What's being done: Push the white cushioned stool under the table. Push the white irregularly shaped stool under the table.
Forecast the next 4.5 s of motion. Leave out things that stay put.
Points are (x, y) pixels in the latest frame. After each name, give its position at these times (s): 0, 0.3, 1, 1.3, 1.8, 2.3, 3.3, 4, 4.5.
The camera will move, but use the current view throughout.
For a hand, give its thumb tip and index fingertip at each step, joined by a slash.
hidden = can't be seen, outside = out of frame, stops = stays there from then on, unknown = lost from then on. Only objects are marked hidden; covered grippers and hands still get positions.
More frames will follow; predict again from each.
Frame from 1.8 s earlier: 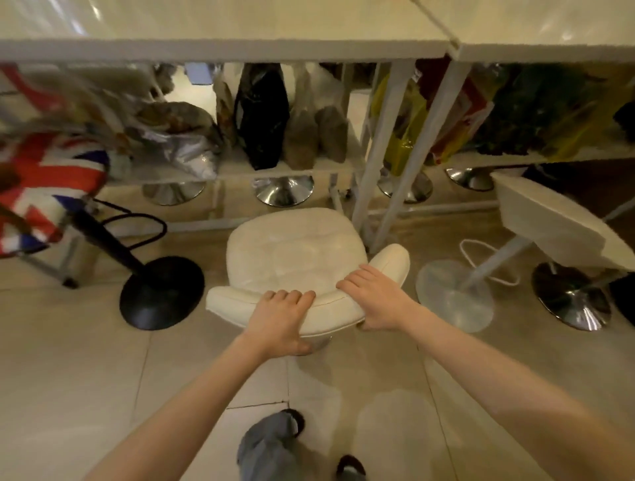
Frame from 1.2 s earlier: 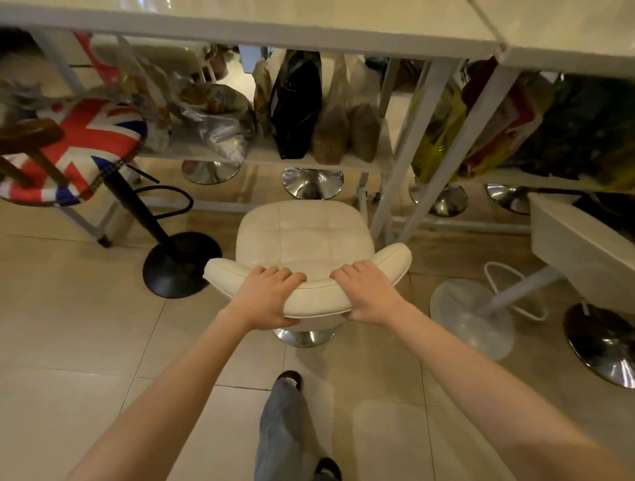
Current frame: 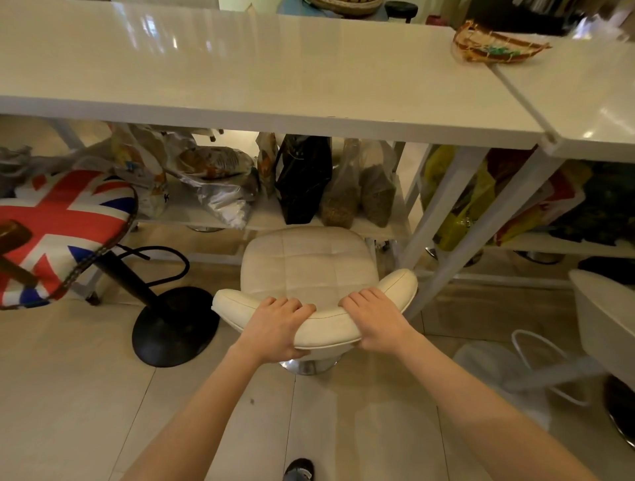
white cushioned stool: (311, 286) (309, 287) (312, 286) (311, 284) (295, 285) stops
white irregularly shaped plastic stool: (605, 327) (605, 327) (605, 327) (605, 327) (605, 327) (605, 327) (628, 354) (609, 354) (619, 351)
left hand: (305, 361)/(309, 317) (285, 354)/(293, 311) (280, 358)/(287, 314) (295, 353)/(293, 306) (402, 332)/(393, 277) (609, 389)/(613, 327) outside outside outside
right hand: (353, 340)/(342, 308) (338, 355)/(331, 320) (330, 345)/(325, 312) (329, 351)/(318, 294) (392, 346)/(404, 280) (627, 416)/outside outside outside outside

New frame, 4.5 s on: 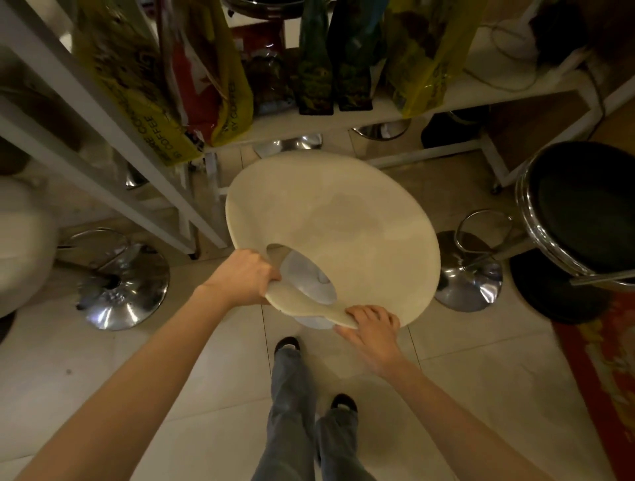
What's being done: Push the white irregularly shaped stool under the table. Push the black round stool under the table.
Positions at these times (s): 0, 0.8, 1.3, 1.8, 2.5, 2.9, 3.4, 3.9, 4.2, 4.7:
white irregularly shaped plastic stool: (332, 238) (333, 168) (339, 169) (349, 175) (350, 175) (360, 174) stops
left hand: (275, 294)/(272, 286) (295, 215)/(287, 209) (314, 241)/(304, 232) (370, 236)/(352, 242) (392, 219)/(377, 222) (443, 215)/(416, 176) outside outside outside outside
right hand: (339, 325)/(344, 311) (339, 242)/(355, 237) (381, 231)/(380, 231) (409, 221)/(409, 215) (428, 212)/(414, 194) (467, 202)/(457, 166) outside outside outside outside

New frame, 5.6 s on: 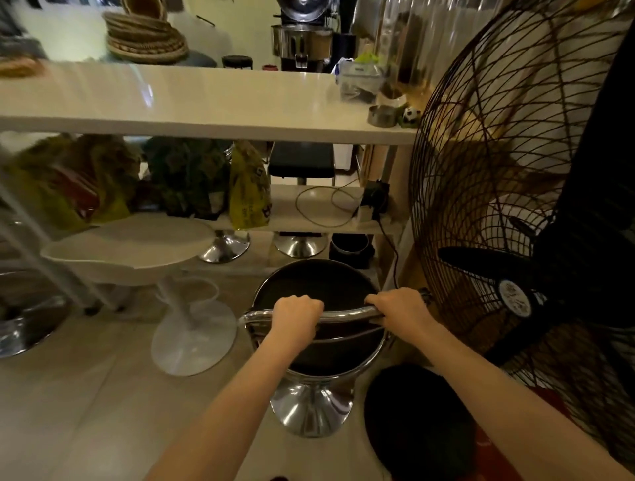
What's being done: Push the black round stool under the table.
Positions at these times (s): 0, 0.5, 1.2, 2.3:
black round stool with chrome backrest: (317, 319) (304, 295) (295, 261) (293, 251)
left hand: (315, 317)/(313, 309) (296, 278)/(294, 272) (276, 228)/(276, 222) (275, 217)/(272, 209)
right hand: (367, 312)/(365, 301) (343, 272)/(340, 262) (315, 226)/(317, 219) (309, 216)/(309, 207)

